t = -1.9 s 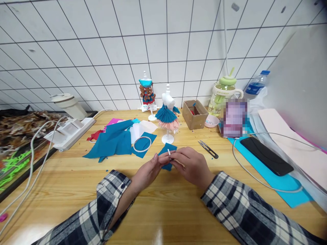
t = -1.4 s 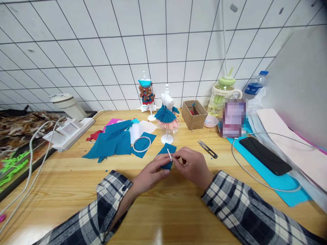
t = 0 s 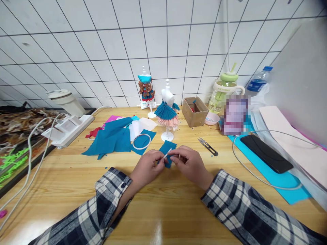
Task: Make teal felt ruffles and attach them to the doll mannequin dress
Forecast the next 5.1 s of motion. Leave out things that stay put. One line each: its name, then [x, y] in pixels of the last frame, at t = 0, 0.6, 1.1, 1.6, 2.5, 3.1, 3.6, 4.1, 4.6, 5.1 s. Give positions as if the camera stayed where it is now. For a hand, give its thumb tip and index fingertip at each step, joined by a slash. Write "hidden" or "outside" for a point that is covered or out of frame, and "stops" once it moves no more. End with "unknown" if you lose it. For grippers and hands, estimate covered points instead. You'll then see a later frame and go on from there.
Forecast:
short white tape strip: [167, 154] [167, 152] [168, 155] [168, 160] [168, 161] [174, 154] [200, 120] [198, 108] [195, 108] hidden
left hand: [164, 160]/[167, 165] [165, 158]/[169, 165] [167, 162]/[171, 167] [167, 162]/[170, 168] [166, 163]/[168, 169] [165, 166]/[169, 173] [165, 167]/[169, 174] [168, 170]/[171, 175] [166, 168]/[169, 173] [165, 167]/[167, 173]
right hand: [172, 158]/[168, 156] [172, 161]/[167, 159] [170, 160]/[170, 161] [169, 160]/[169, 162] [170, 163]/[170, 163] [178, 151]/[177, 152] [200, 122]/[199, 122] [200, 111]/[199, 109] [200, 114]/[198, 109] [199, 116]/[197, 108]

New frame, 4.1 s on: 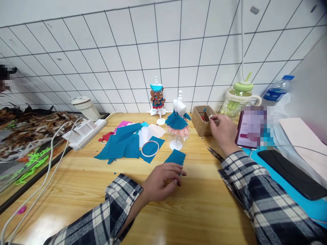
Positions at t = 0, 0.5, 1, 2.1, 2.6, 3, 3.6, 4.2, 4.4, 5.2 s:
left hand: [178, 183]/[181, 189] [176, 180]/[179, 186] [175, 179]/[176, 186] [177, 188]/[170, 195] [178, 172]/[173, 173] [195, 175]/[197, 166] [203, 178]/[198, 163] [202, 178]/[195, 167] stops
right hand: [212, 120]/[211, 119] [212, 123]/[209, 119] [211, 126]/[209, 118] [181, 183]/[180, 183] [201, 156]/[200, 157] [202, 154]/[201, 156] [203, 155]/[201, 154] [213, 154]/[210, 154] [211, 153]/[208, 151] [206, 155]/[201, 151]

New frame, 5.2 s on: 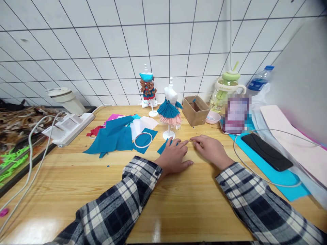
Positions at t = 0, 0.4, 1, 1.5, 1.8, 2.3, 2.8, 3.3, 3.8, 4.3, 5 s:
thin white tape roll: [143, 140] [142, 137] [140, 132] [161, 145] [169, 150] [166, 154] [167, 154] [167, 153] [145, 135] [144, 140] [143, 140]
left hand: [193, 164]/[186, 156] [158, 143]/[158, 142] [140, 135]/[139, 137] [158, 147]/[161, 143] [171, 163]/[176, 154] [172, 168]/[174, 168] [172, 167]/[173, 167] [167, 161]/[168, 164] [140, 139]/[145, 142] [148, 147]/[150, 142] [170, 165]/[171, 166]
right hand: [196, 142]/[192, 139] [198, 141]/[193, 137] [195, 143]/[190, 141] [184, 151]/[182, 150] [178, 156]/[179, 148] [177, 162]/[176, 158] [177, 159]/[173, 151] [184, 152]/[183, 154] [190, 149]/[189, 152] [181, 157]/[182, 159] [179, 159]/[179, 160]

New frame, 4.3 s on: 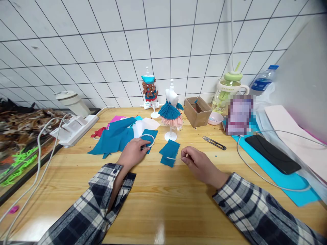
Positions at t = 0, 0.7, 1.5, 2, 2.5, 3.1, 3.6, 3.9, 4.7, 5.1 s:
short white tape strip: [172, 159] [174, 164] [178, 151] [182, 154] [175, 153] [173, 154] [174, 155] [172, 155] [176, 159] [176, 163]
left hand: [150, 148]/[152, 143] [172, 166]/[172, 167] [164, 150]/[186, 152] [178, 168]/[181, 161] [175, 163]/[179, 162] [173, 161]/[177, 162] [170, 162]/[175, 165] [168, 161]/[176, 164] [174, 165]/[178, 166] [174, 166]/[178, 167]
right hand: [183, 158]/[183, 160] [180, 160]/[181, 162] [182, 160]/[180, 157] [187, 149]/[186, 151] [179, 160]/[177, 161] [178, 161]/[171, 160] [178, 163]/[171, 161] [179, 163]/[173, 159] [180, 161]/[178, 159] [180, 164]/[177, 163]

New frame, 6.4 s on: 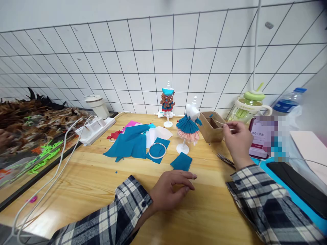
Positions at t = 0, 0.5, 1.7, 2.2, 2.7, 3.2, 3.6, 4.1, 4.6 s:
left hand: [188, 189]/[196, 192] [188, 188]/[196, 189] [189, 179]/[190, 182] [186, 174]/[176, 186] [207, 189]/[201, 178] [213, 188]/[204, 172] [212, 190]/[204, 174] [211, 190]/[204, 176] [195, 171]/[190, 168]
right hand: [226, 126]/[227, 126] [223, 126]/[222, 122] [204, 174]/[198, 174] [213, 178]/[205, 175] [218, 163]/[217, 165] [220, 163]/[218, 164] [214, 165]/[208, 161] [211, 165]/[206, 163] [213, 162]/[207, 159]

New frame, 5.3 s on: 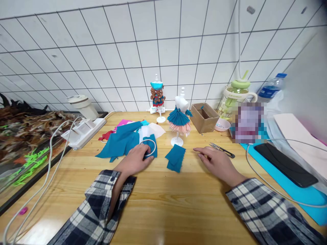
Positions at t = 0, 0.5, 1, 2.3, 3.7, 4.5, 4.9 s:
thin white tape roll: [148, 148] [149, 150] [147, 146] [173, 163] [151, 148] stops
short white tape strip: hidden hidden hidden hidden [181, 160] [178, 167] [187, 153]
left hand: [150, 157]/[150, 155] [153, 156]/[149, 158] [152, 150]/[152, 149] [175, 177]/[181, 175] [154, 155]/[155, 153] [175, 171]/[172, 174] [175, 158]/[187, 158]
right hand: [200, 155]/[194, 151] [180, 169]/[174, 166] [180, 180]/[172, 179] [183, 172]/[181, 161] [191, 160]/[192, 164] [186, 163]/[184, 162] [190, 165]/[186, 161]

